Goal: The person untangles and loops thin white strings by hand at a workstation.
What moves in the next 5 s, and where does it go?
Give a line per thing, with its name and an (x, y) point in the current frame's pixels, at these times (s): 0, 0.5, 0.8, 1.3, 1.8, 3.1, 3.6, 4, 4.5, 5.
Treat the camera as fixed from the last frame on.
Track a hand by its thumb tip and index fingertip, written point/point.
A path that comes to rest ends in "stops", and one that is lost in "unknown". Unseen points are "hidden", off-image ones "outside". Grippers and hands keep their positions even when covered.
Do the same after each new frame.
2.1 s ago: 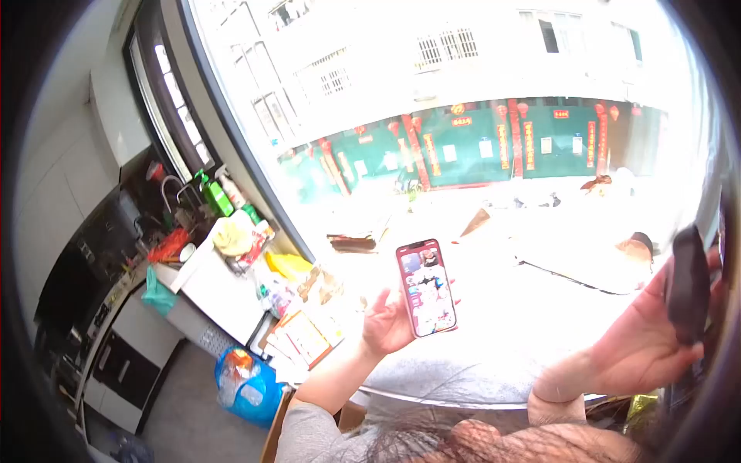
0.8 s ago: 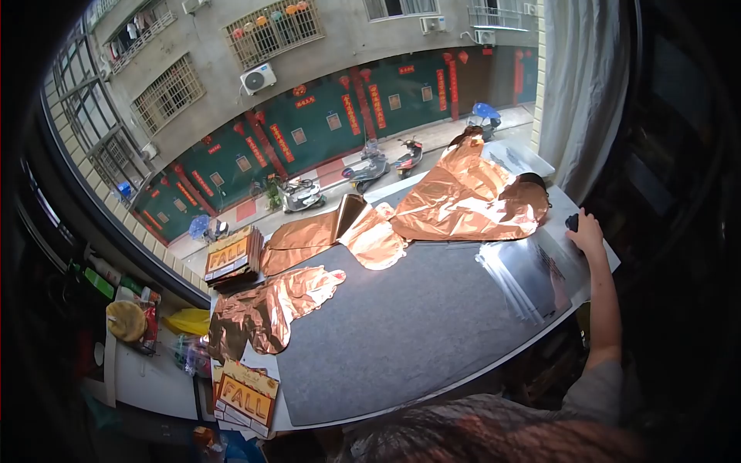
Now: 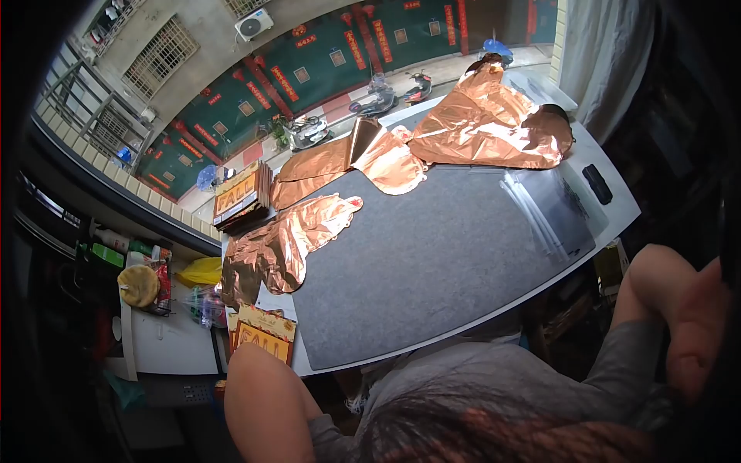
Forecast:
bunch of white strings: hidden hidden (352, 404) (352, 404) (352, 404) (436, 371) (437, 345) (420, 346) (417, 347) (412, 349)
left hand: outside outside outside outside (408, 367)/(404, 349) (391, 385)/(394, 385) (363, 366)/(358, 362) (412, 356)/(406, 345) (413, 348)/(405, 333) (418, 354)/(408, 336)

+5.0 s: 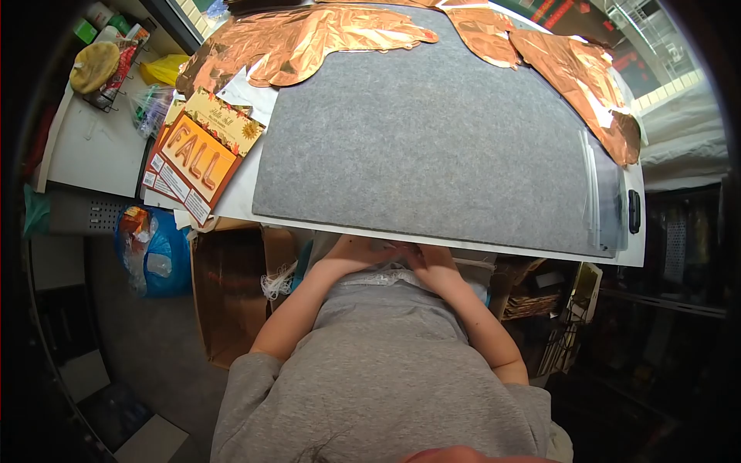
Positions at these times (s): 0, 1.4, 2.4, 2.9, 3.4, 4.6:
bunch of white strings: (391, 247) (392, 250) (382, 261) (370, 273) stops
thin white string: hidden (404, 255) (396, 232) (387, 209) (499, 283) (402, 182)
left hand: (397, 257)/(391, 227) (393, 263)/(383, 234) (483, 318)/(505, 304) (234, 174)/(230, 149) (440, 282)/(456, 286) (340, 134)/(361, 125)
right hand: (403, 249)/(404, 237) (409, 262)/(410, 252) (474, 334)/(497, 240) (556, 243)/(543, 244) (541, 292)/(566, 280) (453, 203)/(449, 187)

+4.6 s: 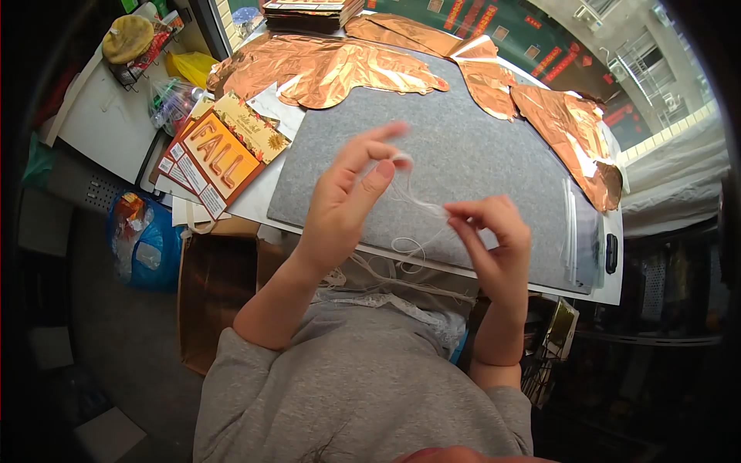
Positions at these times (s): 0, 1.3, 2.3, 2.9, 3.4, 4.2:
thin white string: (417, 201) (418, 225) (356, 209) (355, 160) (355, 125) (355, 125)
left hand: (381, 155)/(395, 152) (406, 202)/(413, 231) (347, 200)/(364, 202) (358, 121)/(357, 118) (350, 206)/(364, 186) (362, 286)/(377, 284)
right hand: (451, 226)/(450, 212) (397, 227)/(410, 209) (368, 213)/(366, 202) (388, 291)/(382, 283) (386, 288)/(380, 282) (632, 291)/(639, 285)

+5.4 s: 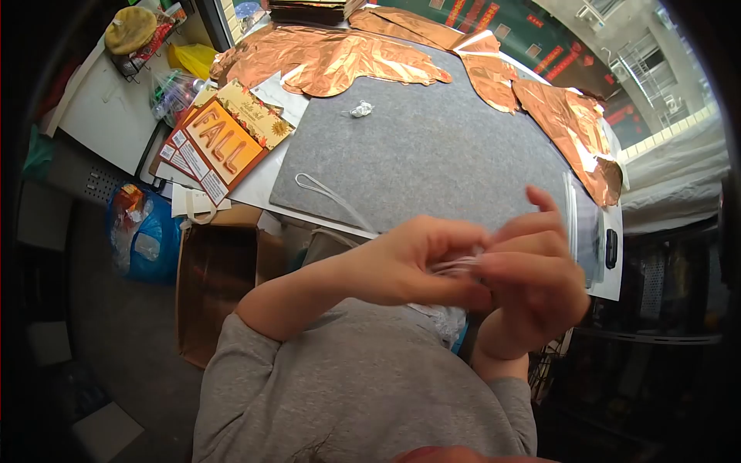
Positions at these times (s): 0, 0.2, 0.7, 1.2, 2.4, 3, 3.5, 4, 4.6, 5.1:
thin white string: (454, 265) (476, 219) (420, 217) (440, 230) hidden (326, 104) stops
thin white string: hidden hidden hidden hidden hidden hidden (386, 282) (500, 297) (400, 241) (322, 197)
left hand: (472, 306)/(494, 229) (405, 194)/(411, 228) (388, 166)/(391, 218) (431, 226)/(448, 196) (357, 117)/(330, 90) (365, 267)/(374, 262) (384, 291)/(398, 266) (357, 275)/(374, 273) (438, 259)/(452, 256) (186, 91)/(209, 72)
right hand: (493, 271)/(488, 261) (555, 256)/(555, 258) (408, 258)/(426, 197) (437, 240)/(446, 215) (383, 273)/(383, 267) (388, 272)/(390, 267) (394, 289)/(394, 284) (642, 313)/(639, 311) (422, 272)/(428, 223) (432, 298)/(427, 295)

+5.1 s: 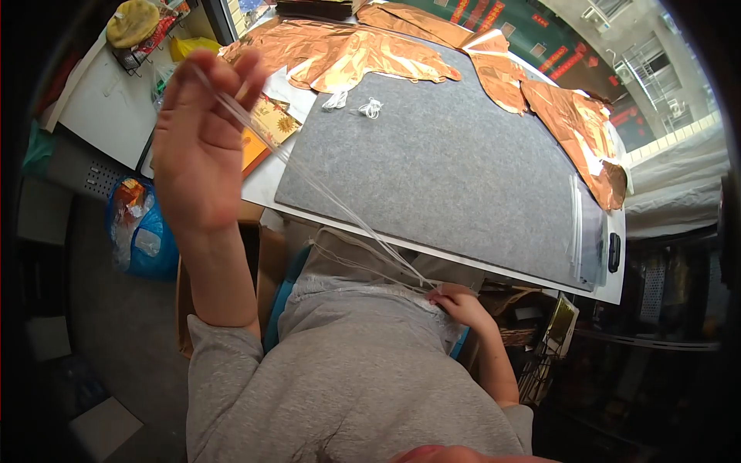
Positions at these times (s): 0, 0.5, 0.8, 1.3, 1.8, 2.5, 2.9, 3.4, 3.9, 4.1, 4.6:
thin white string: (330, 197) (280, 242) (268, 249) (435, 285) (428, 285) (405, 209) (448, 255) (454, 224) (406, 194) (387, 196) (388, 202)
left hand: (189, 85)/(215, 64) (43, 195)/(41, 194) (117, 153)/(122, 136) (414, 269)/(422, 264) (441, 304)/(471, 197) (332, 142)/(357, 182) (427, 231)/(420, 260) (431, 230)/(455, 220) (411, 216)/(428, 223) (385, 211)/(409, 217) (390, 217)/(412, 212)
right hand: (437, 299)/(432, 295) (482, 279)/(477, 279) (482, 285)/(489, 271) (436, 312)/(423, 302) (460, 283)/(460, 277) (482, 266)/(471, 264) (410, 272)/(408, 247) (457, 240)/(456, 232) (423, 246)/(437, 187) (395, 257)/(403, 221) (403, 271)/(405, 232)

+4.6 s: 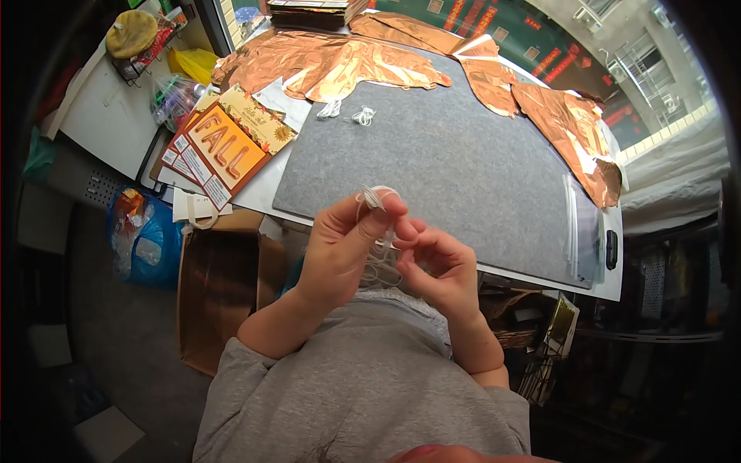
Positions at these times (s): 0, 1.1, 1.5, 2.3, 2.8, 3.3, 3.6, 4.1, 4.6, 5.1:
thin white string: (380, 204) (433, 236) (410, 244) (412, 246) (365, 235) (335, 170) (320, 138) stops
left hand: (381, 216)/(402, 211) (418, 255)/(441, 250) (401, 247)/(405, 241) (397, 248)/(408, 229) (357, 202)/(374, 203) (320, 114)/(336, 115) (325, 146)/(340, 140) (340, 281)/(346, 279) (338, 273)/(353, 265) (390, 300)/(396, 286)
right hand: (397, 271)/(398, 233) (430, 243)/(436, 232) (413, 266)/(418, 256) (421, 253)/(419, 232) (398, 287)/(375, 266) (396, 310)/(388, 303) (381, 272)/(381, 266) (369, 269)/(366, 259) (380, 275)/(377, 265) (403, 292)/(404, 290)

